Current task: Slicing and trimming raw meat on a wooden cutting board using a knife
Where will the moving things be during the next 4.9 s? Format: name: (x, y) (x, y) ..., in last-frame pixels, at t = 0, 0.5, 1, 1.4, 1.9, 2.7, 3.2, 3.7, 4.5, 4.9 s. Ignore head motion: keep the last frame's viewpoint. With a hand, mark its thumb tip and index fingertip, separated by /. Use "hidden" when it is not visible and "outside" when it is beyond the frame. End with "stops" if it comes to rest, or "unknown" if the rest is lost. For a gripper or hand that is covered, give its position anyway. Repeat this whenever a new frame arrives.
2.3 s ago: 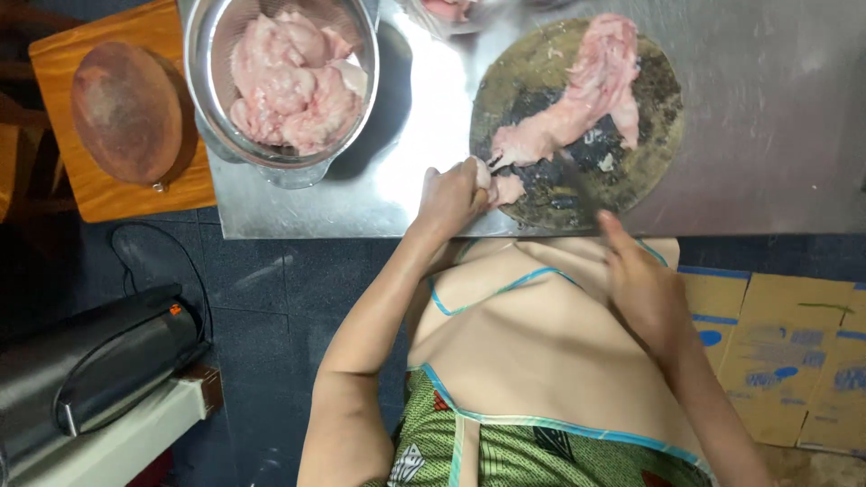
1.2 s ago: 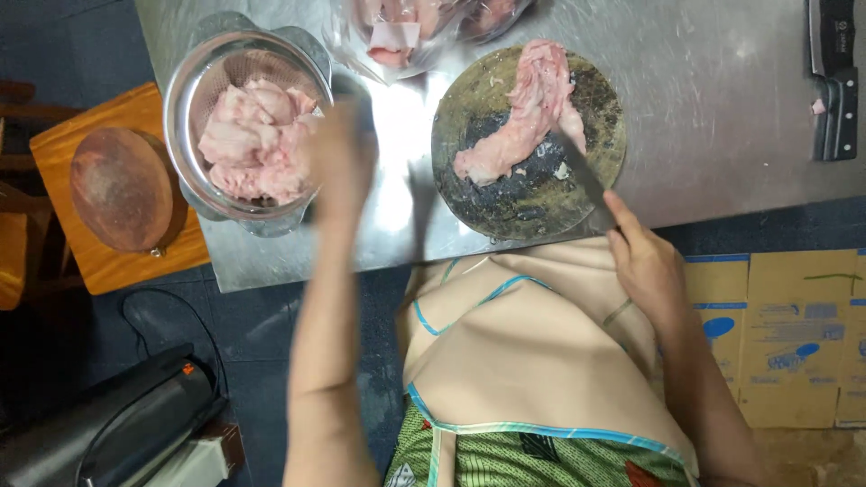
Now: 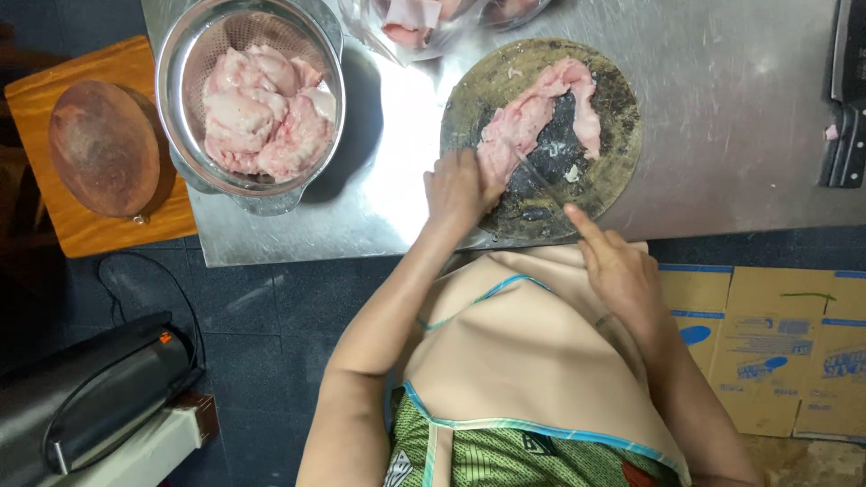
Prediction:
kitchen knife with pointed blade: (556, 200) (505, 161) (533, 186) (518, 178) (589, 209) (537, 196) (534, 196) (534, 196) (664, 191) (560, 203)
broad cut piece of raw meat: hidden hidden hidden (451, 181) (498, 175) (495, 177) (485, 171) (492, 171) (597, 137) (547, 151)
left hand: (499, 191)/(473, 162) (486, 176)/(486, 177) (489, 180)/(490, 181) (458, 171)/(442, 168) (521, 212)/(509, 174) (465, 178)/(465, 170) (419, 169)/(420, 167) (472, 155)/(476, 145) (600, 127)/(581, 138) (497, 173)/(502, 164)
right hand: (583, 246)/(570, 212) (535, 199)/(513, 167) (566, 229)/(546, 193) (552, 218)/(532, 183) (605, 263)/(606, 220) (563, 249)/(556, 209) (554, 237)/(547, 196) (555, 240)/(550, 200) (652, 250)/(681, 208) (583, 256)/(580, 217)

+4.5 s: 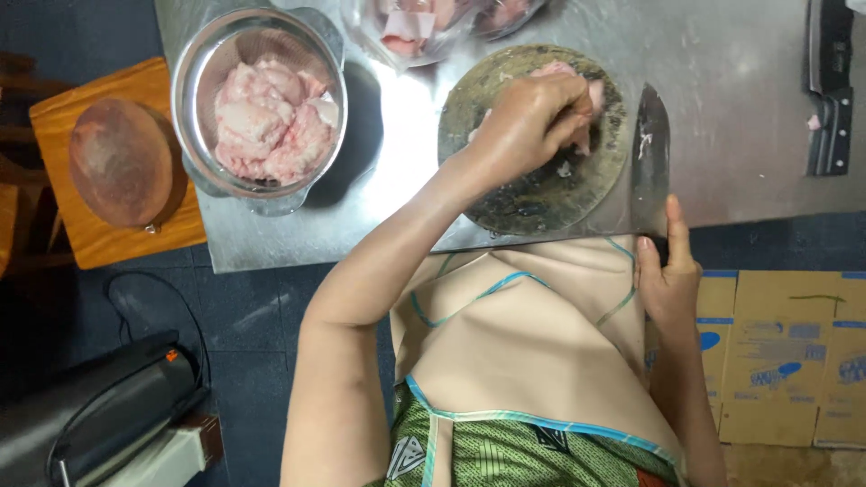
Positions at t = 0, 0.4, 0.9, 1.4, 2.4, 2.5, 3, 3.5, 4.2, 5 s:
kitchen knife with pointed blade: (652, 183) (554, 199) (527, 223) (486, 180) (638, 175) (646, 183) (640, 184) (654, 204) (624, 195) (644, 191)
long strip of raw fatty meat: (558, 73) (558, 73) (558, 73) (558, 73) (558, 73) (558, 73) (558, 73) (543, 92) (524, 102) (564, 128)
broad cut piece of raw meat: (579, 124) (539, 150) (534, 167) (534, 167) (545, 167) (546, 174) (268, 95) (281, 93) (281, 93) hidden
left hand: (582, 116)/(565, 126) (493, 174)/(497, 166) (484, 193)/(479, 194) (485, 197)/(481, 192) (533, 170)/(547, 154) (546, 172)/(548, 161) (294, 135)/(258, 94) (537, 71)/(532, 92) (534, 69)/(538, 89) (528, 143)/(531, 137)
right hand: (645, 240)/(670, 198) (579, 250)/(573, 212) (554, 266)/(539, 233) (515, 222)/(497, 189) (639, 236)/(657, 193) (644, 243)/(665, 201) (642, 242)/(662, 201) (651, 260)/(673, 221) (627, 246)/(643, 206) (639, 250)/(661, 210)

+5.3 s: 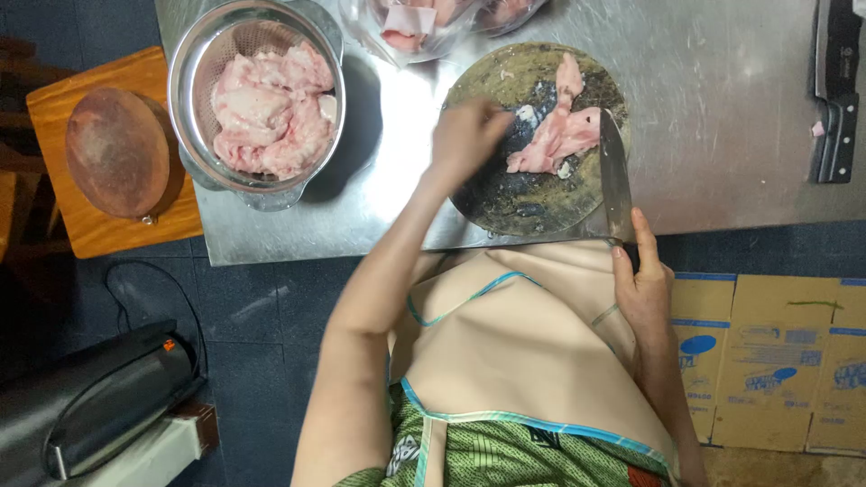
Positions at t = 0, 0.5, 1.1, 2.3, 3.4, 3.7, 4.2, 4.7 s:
kitchen knife with pointed blade: (617, 193) (639, 209) (636, 203) (645, 199) (641, 208) (631, 204) (645, 208) (639, 209)
left hand: (513, 121)/(497, 117) (531, 145)/(523, 142) (533, 122)/(535, 123) (464, 110)/(454, 82) (430, 138)/(434, 128) (474, 150)/(489, 138) (519, 146)/(514, 144) (421, 120)/(421, 129)
right hand: (619, 250)/(636, 210) (633, 261)/(654, 223) (633, 255)/(652, 216) (638, 252)/(661, 213) (636, 260)/(659, 222) (629, 254)/(649, 215) (639, 263)/(664, 227) (633, 260)/(657, 223)

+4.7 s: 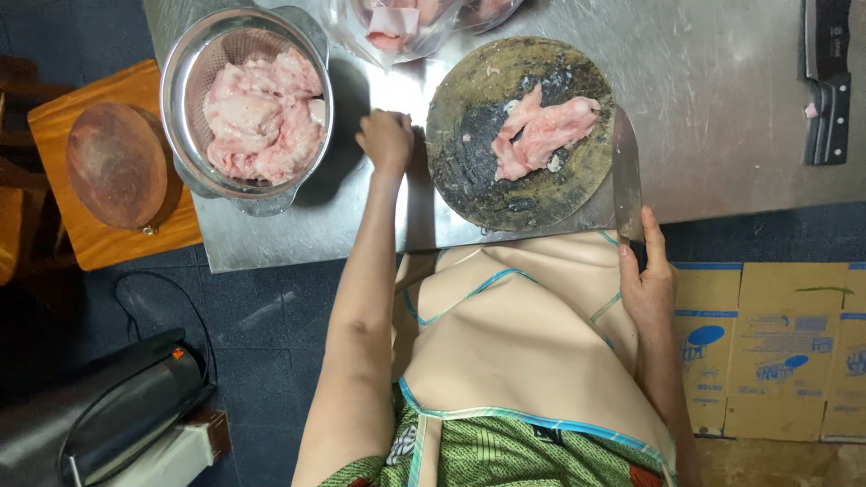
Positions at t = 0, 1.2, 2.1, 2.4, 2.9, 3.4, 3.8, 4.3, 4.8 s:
kitchen knife with pointed blade: (628, 193) (619, 185) (541, 170) (493, 147) (491, 146) (543, 210) (615, 182) (620, 163) (591, 156)
long strip of raw fatty meat: (544, 133) (235, 71) (531, 128) (538, 129) (531, 124) (531, 121) (562, 114) (303, 116) (293, 110)
left hand: (409, 117)/(410, 126) (219, 78)/(214, 72) (460, 164)/(437, 142) (485, 167)/(475, 162) (482, 172)/(478, 172) (480, 140)/(480, 131) (552, 117)/(543, 110) (305, 122)/(307, 118) (236, 115)/(237, 109)
right hand: (625, 245)/(646, 206) (617, 239)/(638, 200) (558, 214)/(553, 174) (514, 183)/(498, 148) (519, 189)/(505, 151) (576, 256)/(565, 211) (618, 233)/(634, 191) (622, 216)/(646, 176) (600, 207)/(614, 163)

